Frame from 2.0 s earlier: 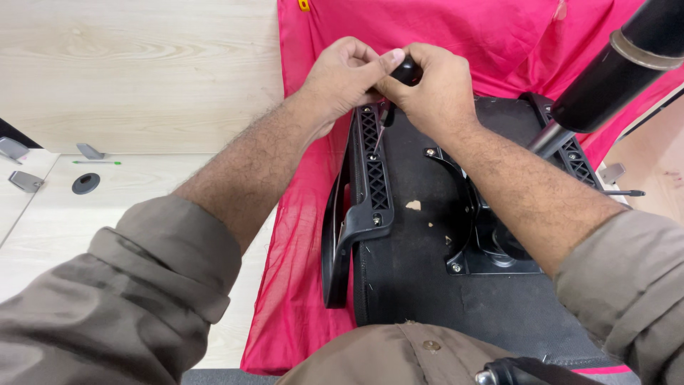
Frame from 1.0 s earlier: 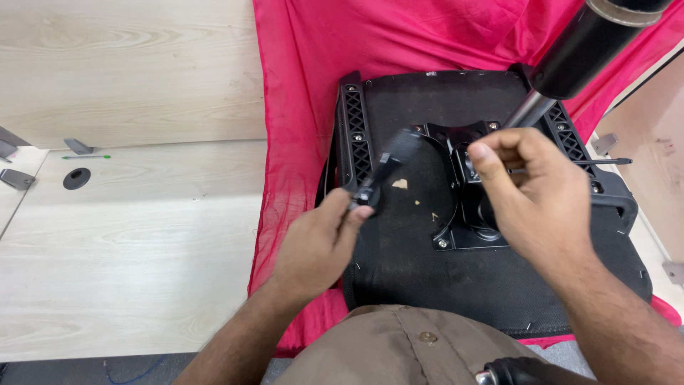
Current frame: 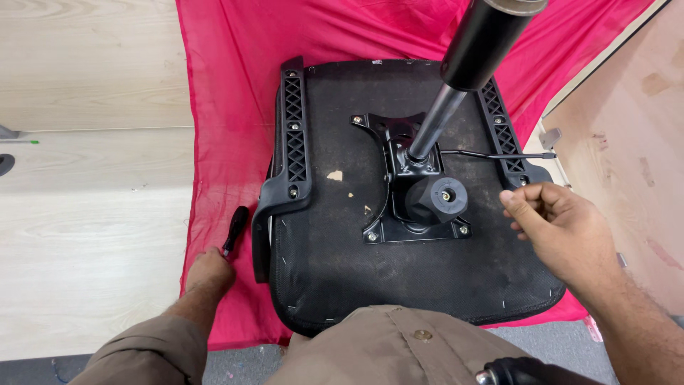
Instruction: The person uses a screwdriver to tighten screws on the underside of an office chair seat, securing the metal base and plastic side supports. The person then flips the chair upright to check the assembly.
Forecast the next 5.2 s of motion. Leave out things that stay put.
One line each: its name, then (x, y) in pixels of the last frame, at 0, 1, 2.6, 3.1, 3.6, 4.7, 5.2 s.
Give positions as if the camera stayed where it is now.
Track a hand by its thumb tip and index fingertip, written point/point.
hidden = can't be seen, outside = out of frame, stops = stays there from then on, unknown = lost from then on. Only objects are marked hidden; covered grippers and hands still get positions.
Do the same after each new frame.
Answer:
black-handled screwdriver: (230, 243) hidden hidden (204, 288) stops
black office chair seat with armrests and gas lift: (411, 192) (411, 192) (415, 184) (407, 192) (393, 205) (390, 206) (391, 195)
left hand: (224, 260)/(216, 254) (298, 178)/(269, 175) (281, 208)/(258, 210) (314, 279)/(299, 272) (209, 286)/(228, 305) (319, 284)/(319, 269) (382, 308)/(389, 312)
right hand: (505, 196)/(507, 209) (536, 142)/(541, 141) unknown

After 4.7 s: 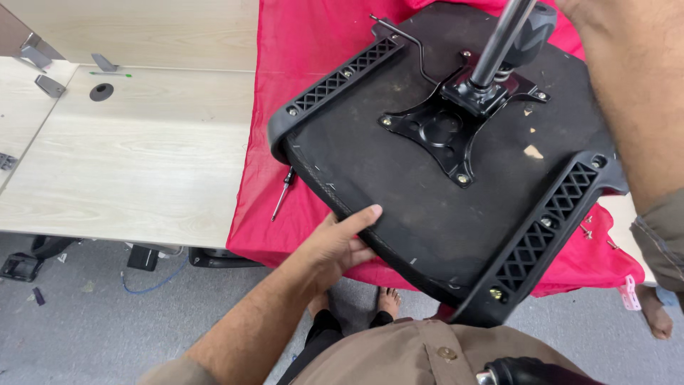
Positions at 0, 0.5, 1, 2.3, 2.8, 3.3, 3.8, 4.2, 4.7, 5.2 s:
black-handled screwdriver: (286, 185) (286, 185) (286, 185) hidden hidden (297, 186) (291, 189) (301, 183) (286, 155) (416, 127)
left hand: (375, 208)/(372, 204) (432, 242)/(436, 254) (446, 256)/(447, 271) (375, 130)/(352, 145) (366, 147)/(345, 152) (292, 197)/(271, 190) (288, 204)/(270, 199) (303, 196)/(288, 201) (288, 175)/(276, 182) (399, 153)/(391, 157)

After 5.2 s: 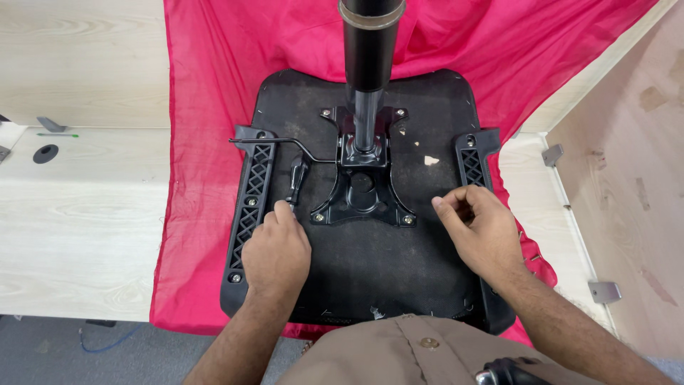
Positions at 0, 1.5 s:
black-handled screwdriver: (293, 198) (260, 217)
left hand: (292, 217)/(284, 221) (287, 213)/(226, 138)
right hand: (437, 203)/(446, 207) (367, 198)/(434, 129)

